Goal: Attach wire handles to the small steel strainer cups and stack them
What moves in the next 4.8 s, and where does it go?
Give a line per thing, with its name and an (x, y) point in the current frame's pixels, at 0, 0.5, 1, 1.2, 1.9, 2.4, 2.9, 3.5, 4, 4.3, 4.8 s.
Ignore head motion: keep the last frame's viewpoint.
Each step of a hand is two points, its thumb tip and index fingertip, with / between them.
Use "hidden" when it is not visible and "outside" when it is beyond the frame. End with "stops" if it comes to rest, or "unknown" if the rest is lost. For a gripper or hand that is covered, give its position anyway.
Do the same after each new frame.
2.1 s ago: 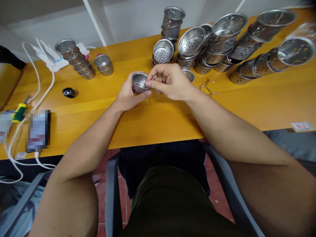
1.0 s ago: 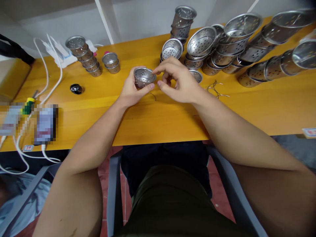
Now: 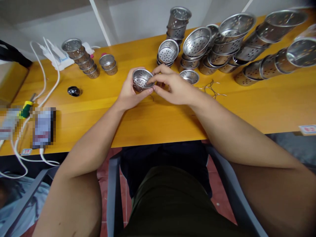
small perforated steel cup: (142, 80) (144, 80) (189, 71) (189, 72) (193, 71) (198, 69) stops
small perforated steel cup: (108, 62) (108, 62) (108, 62) (108, 62) (113, 69) (124, 73) (124, 71) (140, 77) (146, 83) (147, 83) (149, 82)
small perforated steel cup: (111, 70) (111, 70) (111, 70) (111, 70) (116, 77) (127, 82) (126, 79) stops
curved wire handle: (153, 98) (153, 98) (153, 98) (153, 98) (153, 98) (149, 93) (161, 102) (167, 82) (156, 72) (157, 74) (157, 76)
left hand: (151, 95)/(144, 71) (149, 97)/(145, 68) (146, 90)/(143, 72) (145, 88)/(142, 72) (120, 74)/(112, 73) (135, 82)/(121, 63) (133, 78)/(118, 58) (150, 91)/(137, 65) (155, 97)/(144, 75) (157, 97)/(145, 75) (160, 100)/(148, 75)
right hand: (148, 92)/(146, 87) (149, 95)/(146, 86) (194, 77)/(188, 80) (194, 80)/(191, 81) (171, 76)/(169, 77) (152, 95)/(149, 94) (169, 102)/(167, 102) (158, 92)/(156, 85) (149, 76)/(150, 77) (152, 80)/(149, 77) (152, 80)/(148, 73)

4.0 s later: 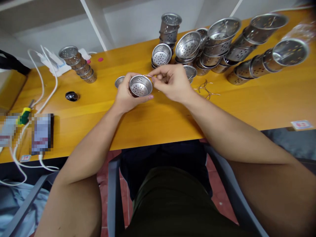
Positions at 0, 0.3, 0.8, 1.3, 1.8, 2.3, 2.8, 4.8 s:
small perforated steel cup: (141, 86) (142, 87) (144, 86) (146, 88) (141, 87) (140, 88) (141, 87) (185, 68)
curved wire handle: (149, 76) (150, 78) (150, 80) (149, 84) (147, 87) (145, 90) (145, 90) hidden
left hand: (151, 99)/(140, 79) (153, 99)/(141, 78) (156, 102)/(143, 78) (155, 104)/(147, 81) (149, 100)/(143, 80) (150, 103)/(143, 79) (150, 100)/(144, 80) (125, 75)/(114, 45)
right hand: (144, 80)/(145, 80) (147, 83)/(144, 80) (147, 83)/(143, 76) (147, 80)/(146, 85) (145, 92)/(150, 88) (146, 97)/(150, 90) (144, 98)/(150, 91) (184, 82)/(186, 76)

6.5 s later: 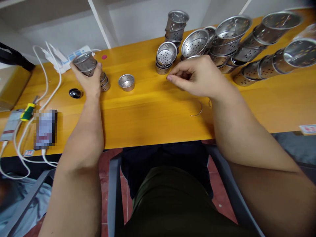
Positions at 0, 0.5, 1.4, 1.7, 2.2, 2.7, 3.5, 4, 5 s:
small perforated steel cup: (126, 82) (126, 82) (161, 91) (157, 93) stops
small perforated steel cup: (85, 63) (103, 68) (134, 76) (135, 76) (134, 75) (138, 77) (136, 75) (135, 77) (137, 78)
small perforated steel cup: (90, 71) (105, 76) (132, 86) (133, 87) (132, 87) hidden hidden hidden hidden
stack of small steel cups: (104, 82) (98, 78) stops
curved wire handle: (200, 111) (200, 111) (200, 111) (200, 111) (200, 111) (195, 110) (190, 109) (190, 107) (189, 102)
right hand: (161, 81)/(168, 82) (157, 84)/(160, 80) (154, 103)/(155, 88) (153, 104)/(152, 91) (208, 108)/(204, 104) (199, 111)/(199, 113) (191, 109)/(192, 112) (192, 109)/(196, 113) (195, 111)/(199, 112)

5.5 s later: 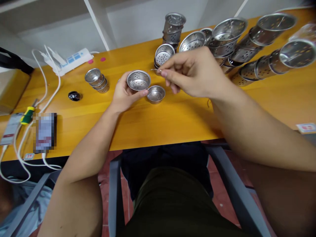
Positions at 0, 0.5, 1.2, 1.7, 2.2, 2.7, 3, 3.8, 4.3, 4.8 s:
small perforated steel cup: (139, 81) (146, 86) (147, 85) (144, 86) (144, 87) (145, 87) (138, 81) (129, 67) (138, 67) (138, 67)
curved wire handle: (157, 70) (151, 73) (150, 79) (148, 86) (148, 88) (147, 89) hidden hidden hidden hidden
left hand: (144, 101)/(138, 74) (149, 105)/(144, 76) (156, 105)/(146, 75) (152, 97)/(146, 78) (153, 101)/(146, 78) (153, 100)/(145, 77) (147, 94)/(139, 70) (134, 77)/(121, 57) (143, 75)/(133, 63) (131, 95)/(122, 81)
right hand: (155, 75)/(157, 80) (145, 74)/(145, 73) (145, 77)/(145, 76) (143, 84)/(147, 86) (146, 95)/(152, 91) (144, 95)/(149, 91) (147, 94)/(143, 85) (155, 95)/(151, 93) (157, 103)/(158, 105) (154, 96)/(155, 98)

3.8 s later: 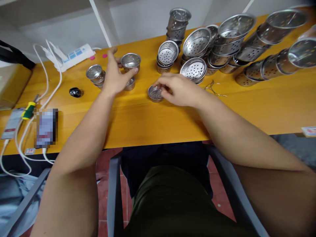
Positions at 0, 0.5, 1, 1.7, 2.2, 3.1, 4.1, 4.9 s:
small perforated steel cup: (130, 63) (140, 64) stops
small perforated steel cup: (129, 84) (129, 84) (129, 79) (133, 74) (140, 80) (141, 82) (145, 84) (149, 85)
curved wire handle: hidden hidden hidden (205, 90) (201, 96) (200, 98) (152, 73) (152, 82)
left hand: (135, 74)/(123, 53) (145, 72)/(135, 60) (132, 92)/(123, 78) (141, 94)/(132, 68) (143, 98)/(138, 71) (144, 98)/(141, 72) (148, 101)/(144, 77) (159, 103)/(150, 76)
right hand: (156, 93)/(152, 91) (158, 101)/(159, 103) (155, 93)/(156, 96) (216, 98)/(210, 100) (209, 94)/(207, 98) (208, 100)/(211, 100) (148, 73)/(148, 73) (144, 82)/(143, 77)

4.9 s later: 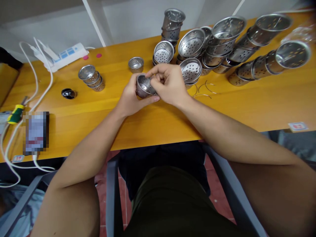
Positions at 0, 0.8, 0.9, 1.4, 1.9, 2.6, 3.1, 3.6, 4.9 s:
small perforated steel cup: (155, 92) (155, 92) (155, 92) (155, 92) (155, 92) (155, 92) (155, 92) (149, 87) (146, 88)
small perforated steel cup: (146, 86) (142, 85) (142, 85) (138, 81) (128, 80) (135, 70) stops
curved wire handle: (149, 82) (145, 88) (145, 88) hidden hidden hidden hidden hidden hidden
curved wire handle: hidden hidden hidden hidden hidden (199, 95) (195, 98) (193, 99) (154, 81)
left hand: (156, 104)/(147, 77) (151, 99)/(145, 78) (150, 99)/(145, 78) (148, 93)/(138, 71) (135, 86)/(120, 75) (142, 85)/(133, 73) (151, 105)/(148, 86) (154, 103)/(146, 81) (154, 104)/(146, 79)
right hand: (141, 83)/(139, 78) (144, 93)/(149, 89) (144, 93)/(149, 89) (145, 95)/(140, 86) (149, 97)/(150, 96) (201, 62)/(195, 67) (205, 97)/(204, 101) (198, 105)/(203, 102) (147, 83)/(161, 85)

